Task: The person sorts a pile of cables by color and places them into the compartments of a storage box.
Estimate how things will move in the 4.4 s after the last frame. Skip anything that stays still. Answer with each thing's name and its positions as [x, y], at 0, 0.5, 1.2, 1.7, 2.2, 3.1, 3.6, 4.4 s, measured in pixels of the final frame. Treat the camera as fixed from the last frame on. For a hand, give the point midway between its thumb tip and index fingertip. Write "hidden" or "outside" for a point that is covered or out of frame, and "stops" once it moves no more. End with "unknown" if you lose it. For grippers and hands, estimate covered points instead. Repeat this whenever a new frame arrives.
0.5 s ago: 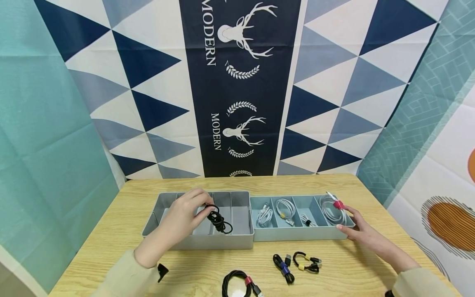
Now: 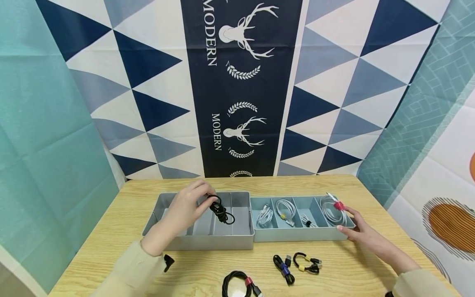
black bundled cable: [220, 211] [226, 202] [234, 202] [236, 208] [238, 213] [237, 213] [237, 213] [237, 208]
left hand: [224, 199] [230, 190] [239, 189] [243, 195] [245, 200] stops

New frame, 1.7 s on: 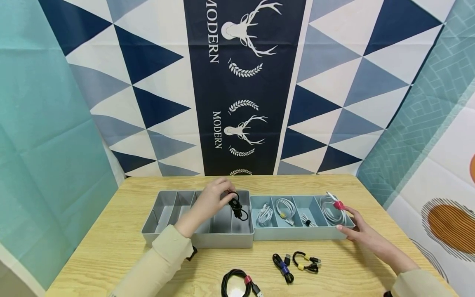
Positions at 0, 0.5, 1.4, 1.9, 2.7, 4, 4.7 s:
left hand: [244, 194] [245, 199] [247, 199] [247, 200] [245, 201] [251, 218] [251, 242]

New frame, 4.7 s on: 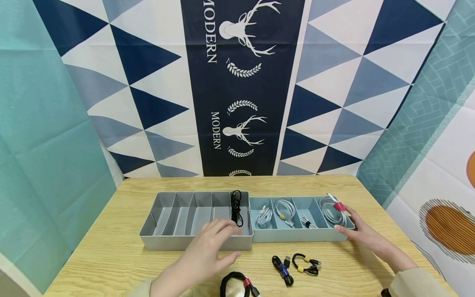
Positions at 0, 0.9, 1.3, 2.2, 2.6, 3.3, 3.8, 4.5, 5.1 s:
black coiled cable with red tie: [236, 285] [236, 285] [236, 285] [238, 285] [238, 284] [238, 285] [238, 281] [236, 279] [234, 274]
left hand: [249, 244] [247, 270] [243, 284] outside [234, 296] outside [236, 293] [241, 286] [238, 276]

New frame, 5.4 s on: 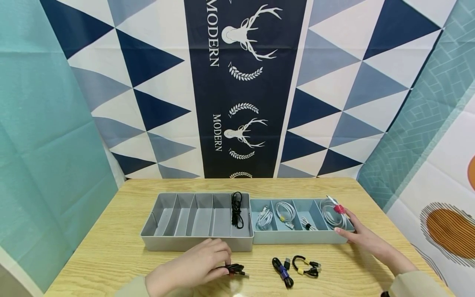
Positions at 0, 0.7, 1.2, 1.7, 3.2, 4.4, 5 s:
black coiled cable with red tie: [232, 269] [228, 254] [226, 245] [220, 230] [223, 208] [217, 205] [221, 211]
left hand: [237, 270] [233, 254] [231, 245] [227, 231] [227, 204] [222, 202] [228, 207]

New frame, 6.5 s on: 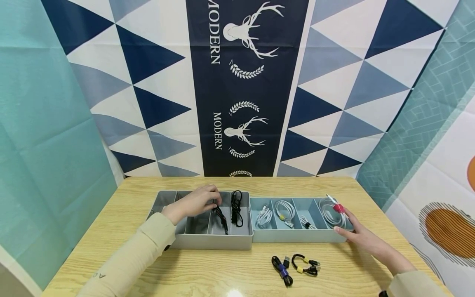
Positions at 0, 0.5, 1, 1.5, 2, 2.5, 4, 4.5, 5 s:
left hand: [226, 207] [226, 203] [225, 202] [225, 202] [229, 204] [235, 207] [272, 246] [279, 254] [287, 261]

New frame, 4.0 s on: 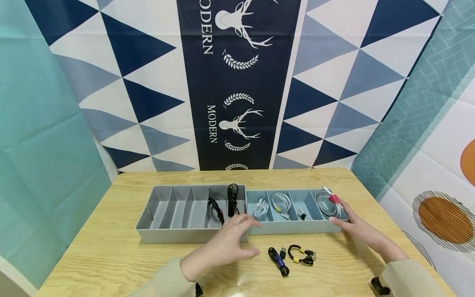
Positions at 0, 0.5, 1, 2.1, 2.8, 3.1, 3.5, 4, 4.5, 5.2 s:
black bundled cable with blue tie: [279, 262] [279, 262] [279, 262] [279, 262] [278, 264] [276, 267] [274, 268] [273, 267] stops
left hand: [269, 239] [276, 246] [283, 253] [286, 259] [281, 265] [277, 269] [275, 269] stops

